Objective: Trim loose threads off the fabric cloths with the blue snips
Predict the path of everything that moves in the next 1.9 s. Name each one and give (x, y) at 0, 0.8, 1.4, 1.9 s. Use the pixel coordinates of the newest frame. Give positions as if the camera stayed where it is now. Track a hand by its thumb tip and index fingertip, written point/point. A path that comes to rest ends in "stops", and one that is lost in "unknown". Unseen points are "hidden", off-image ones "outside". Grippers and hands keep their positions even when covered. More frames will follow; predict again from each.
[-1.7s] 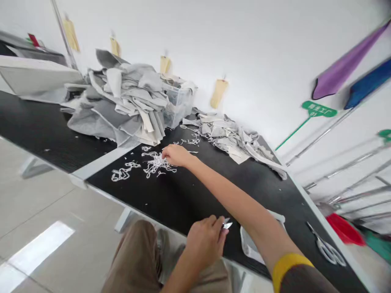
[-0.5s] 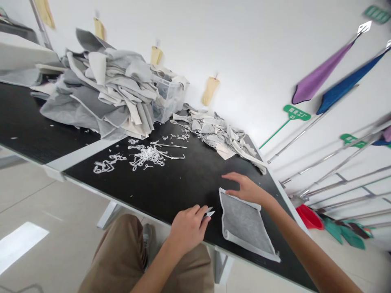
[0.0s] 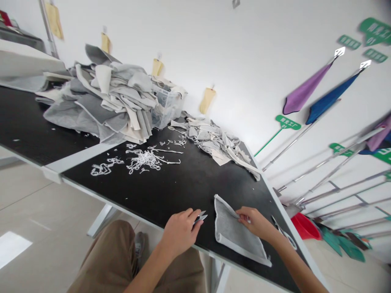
blue thread snips: (200, 216) (236, 214) outside (270, 285)
grey rectangular cloth: (238, 230) (253, 230) (247, 237) (257, 247)
left hand: (200, 219)/(201, 213) (236, 224)/(237, 208) (243, 239)/(242, 209) (246, 246)/(251, 245)
right hand: (241, 218)/(235, 218) (258, 238)/(249, 217) (302, 288)/(280, 287) (270, 273)/(251, 261)

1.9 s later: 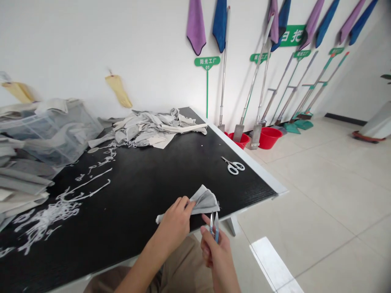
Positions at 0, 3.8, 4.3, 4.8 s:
blue thread snips: (214, 227) hidden (190, 216) hidden
grey rectangular cloth: (199, 203) hidden hidden (63, 183)

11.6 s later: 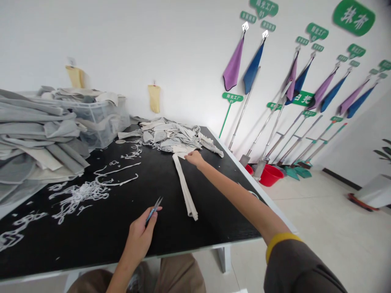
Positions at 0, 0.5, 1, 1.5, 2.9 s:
cream rolled cloth: (185, 187) (184, 185) (183, 184) (186, 184) (190, 165)
left hand: (157, 211)/(160, 205) (160, 214)/(162, 208) (160, 214)/(162, 208) (160, 215)/(162, 209) (152, 216)/(162, 215)
right hand: (185, 157)/(186, 158) (204, 203)/(203, 199) (200, 215)/(198, 216) (206, 208)/(203, 213) (195, 169)/(195, 164)

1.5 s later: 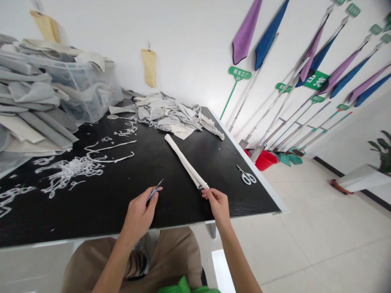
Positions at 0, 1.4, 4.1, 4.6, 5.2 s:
cream rolled cloth: (186, 164) (192, 143) hidden hidden hidden
left hand: (158, 193)/(160, 187) (149, 194)/(160, 194) unknown
right hand: (205, 188)/(202, 192) (197, 147)/(198, 142) (185, 112)/(189, 108) (191, 98)/(191, 97) (191, 46)/(192, 51)

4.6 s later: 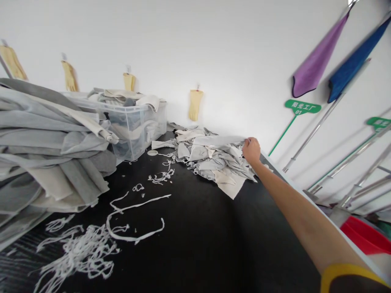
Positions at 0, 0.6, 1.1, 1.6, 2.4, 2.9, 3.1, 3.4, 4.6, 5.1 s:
long light grey cloth: (225, 142) (342, 240) hidden outside outside outside outside outside outside outside

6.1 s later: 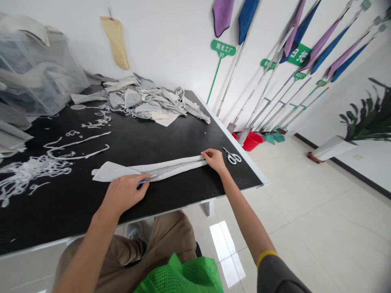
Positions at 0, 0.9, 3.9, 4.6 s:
blue thread snips: (147, 180) (146, 177) (216, 178) (216, 180)
left hand: (148, 180)/(150, 176) (146, 178)/(148, 168) unknown
right hand: (202, 153)/(202, 154) (188, 166)/(184, 161) (213, 175)/(203, 178) (212, 176)/(202, 178)

